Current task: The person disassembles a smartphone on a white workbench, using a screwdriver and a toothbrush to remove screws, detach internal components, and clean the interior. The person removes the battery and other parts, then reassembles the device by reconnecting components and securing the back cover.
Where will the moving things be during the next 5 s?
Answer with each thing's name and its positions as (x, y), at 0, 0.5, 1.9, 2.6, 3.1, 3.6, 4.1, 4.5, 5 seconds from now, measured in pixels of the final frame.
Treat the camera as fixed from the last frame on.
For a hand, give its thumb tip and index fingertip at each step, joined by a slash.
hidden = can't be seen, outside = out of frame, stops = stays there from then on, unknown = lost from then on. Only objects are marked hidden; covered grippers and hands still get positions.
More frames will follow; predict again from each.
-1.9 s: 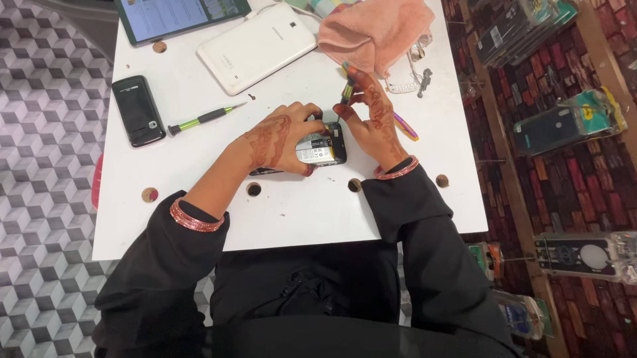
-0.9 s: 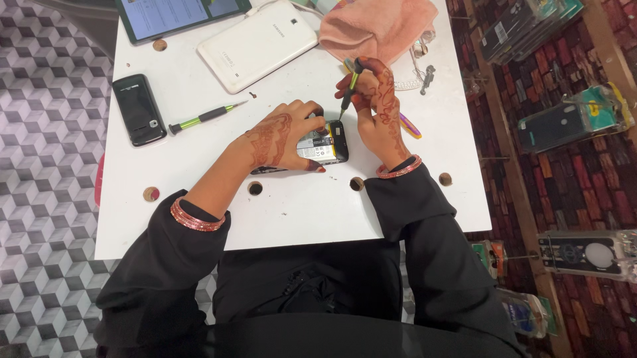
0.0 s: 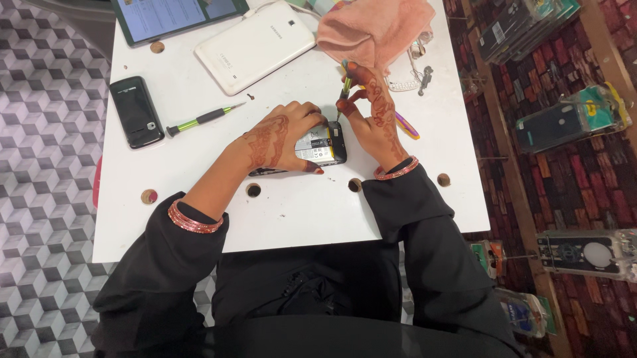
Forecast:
green and black precision screwdriver: (345, 87) (350, 86) (355, 83) (353, 86) (355, 84) (360, 82) (363, 82) (375, 93) (351, 109)
right hand: (342, 102)/(350, 65) (345, 104)/(361, 65) (359, 101)/(372, 53) (346, 105)/(364, 62) (351, 99)/(369, 58) (361, 95)/(379, 49) (364, 98)/(388, 49) (361, 100)/(391, 47) (342, 124)/(341, 81)

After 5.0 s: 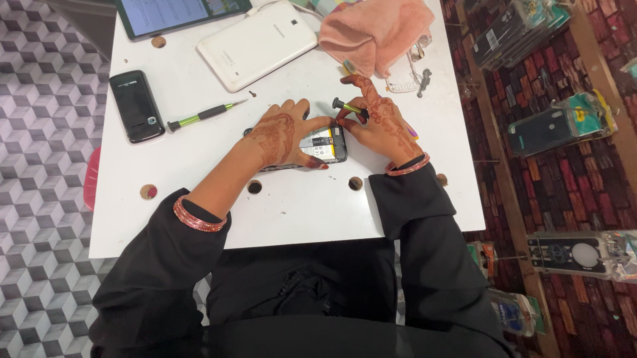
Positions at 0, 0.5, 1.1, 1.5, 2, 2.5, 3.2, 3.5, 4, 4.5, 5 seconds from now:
green and black precision screwdriver: (353, 109) (349, 107) (342, 109) (348, 106) (344, 109) (347, 101) (381, 83) (375, 85) (371, 87) (372, 87) (370, 81)
left hand: (321, 173)/(331, 124) (321, 173)/(329, 124) (324, 174)/(325, 123) (323, 173)/(325, 122) (322, 175)/(329, 123) (324, 176)/(330, 122) (320, 174)/(330, 123) (327, 177)/(335, 116) (321, 124)/(307, 83) (299, 102)/(290, 73) (253, 75)/(270, 61)
right hand: (344, 124)/(344, 81) (343, 123)/(341, 113) (343, 121)/(337, 100) (349, 122)/(340, 95) (343, 123)/(339, 97) (350, 108)/(348, 89) (373, 77)/(374, 75) (365, 81)/(369, 77) (361, 84)/(364, 81) stops

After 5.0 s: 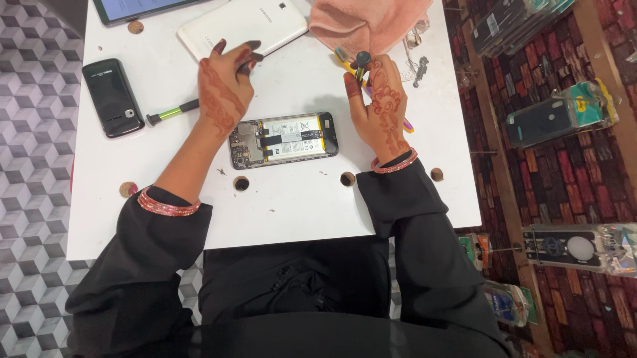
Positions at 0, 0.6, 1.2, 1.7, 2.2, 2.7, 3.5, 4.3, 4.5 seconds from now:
green and black precision screwdriver: (360, 72) (355, 71) (350, 83) (349, 82) (343, 85) (345, 88) (340, 83) stops
opened smartphone with exposed battery: (284, 140) (284, 140) (280, 125) stops
left hand: (240, 66)/(258, 52) (254, 76)/(255, 34) (294, 152)/(313, 123) (295, 150)/(315, 121) (296, 148)/(313, 122) (298, 149)/(315, 122) (314, 149)/(304, 102) (301, 160)/(291, 109) (286, 155)/(279, 111)
right hand: (347, 75)/(358, 68) (346, 77)/(368, 44) (335, 94)/(366, 53) (334, 94)/(362, 52) (341, 101)/(355, 65) (344, 98)/(356, 63) (339, 96)/(348, 56) (333, 100)/(348, 58) (348, 97)/(354, 52)

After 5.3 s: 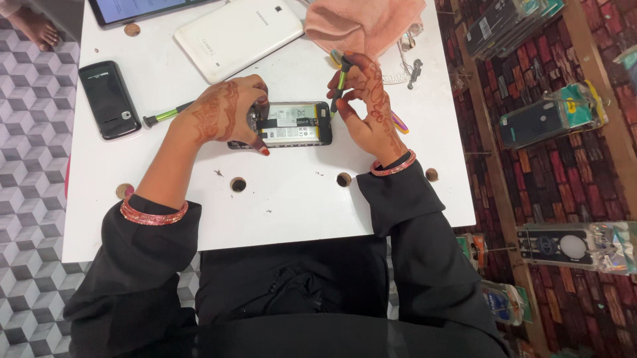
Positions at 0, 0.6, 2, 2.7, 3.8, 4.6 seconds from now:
left hand: (264, 158)/(260, 110) (277, 159)/(272, 111) (275, 161)/(271, 112) (275, 159)/(270, 113) (307, 142)/(321, 122) (307, 141)/(323, 117)
right hand: (342, 104)/(348, 56) (334, 103)/(342, 66) (347, 98)/(349, 58) (342, 102)/(353, 61) (339, 94)/(356, 54) (354, 94)/(369, 50)

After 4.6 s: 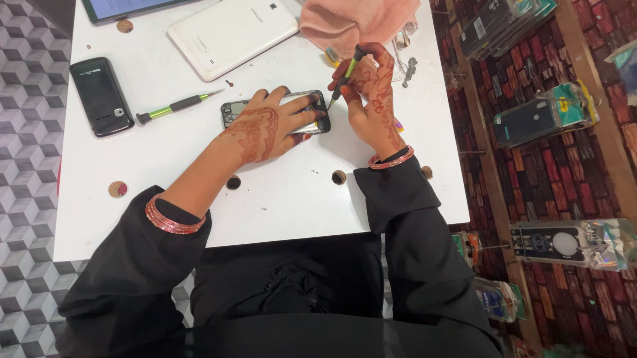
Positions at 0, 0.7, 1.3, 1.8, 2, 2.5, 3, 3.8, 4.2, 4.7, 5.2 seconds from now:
green and black precision screwdriver: (345, 77) (346, 79) (349, 77) (344, 78) (344, 78) (360, 65) (361, 66) (357, 68) (351, 70) (369, 64) (355, 73)
black plastic speaker cover: (322, 111) (322, 111) (322, 111) (322, 111) (322, 111) (322, 111) (322, 111) (318, 112) (309, 108) (275, 78) (275, 75)
left hand: (301, 140)/(317, 115) (300, 140)/(314, 117) (308, 136)/(303, 110) (307, 131)/(302, 122) (302, 128)/(301, 122) (261, 83)/(261, 84) (254, 81)/(252, 80) (311, 121)/(305, 78) (313, 122)/(311, 98) (282, 85)/(278, 79) (264, 65)/(261, 71)
right hand: (348, 92)/(363, 47) (348, 93)/(363, 51) (345, 86)/(381, 43) (341, 90)/(375, 45) (341, 90)/(374, 46) (352, 70)/(390, 36) (353, 72)/(394, 39) (356, 78)/(393, 44) (349, 85)/(381, 40) (367, 70)/(414, 42) (349, 78)/(380, 42)

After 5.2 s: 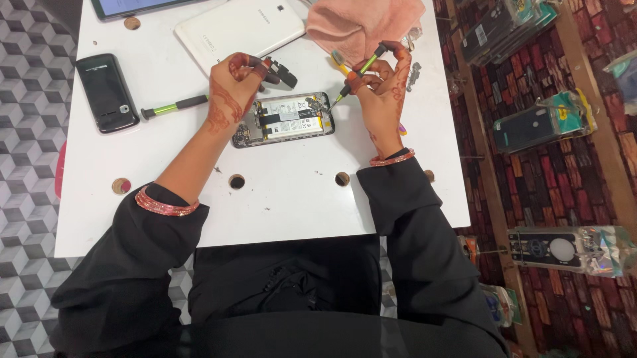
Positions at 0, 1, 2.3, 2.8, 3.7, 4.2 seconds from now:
green and black precision screwdriver: (359, 74) (343, 90) (353, 85) (337, 92) (364, 76) (371, 75)
opened smartphone with exposed battery: (282, 119) (284, 118) (288, 137) stops
small circuit board: (320, 104) (321, 100) (315, 96) (314, 91) (326, 87) (326, 87)
left hand: (269, 63)/(266, 69) (307, 134)/(308, 88) (314, 163)/(306, 129) (279, 82)/(262, 73) (269, 163)/(269, 129) (269, 165)/(265, 129)
right hand: (353, 78)/(386, 44) (328, 105)/(345, 55) (340, 82)/(347, 80) (328, 97)/(327, 86) (357, 73)/(354, 74) (364, 63)/(359, 72)

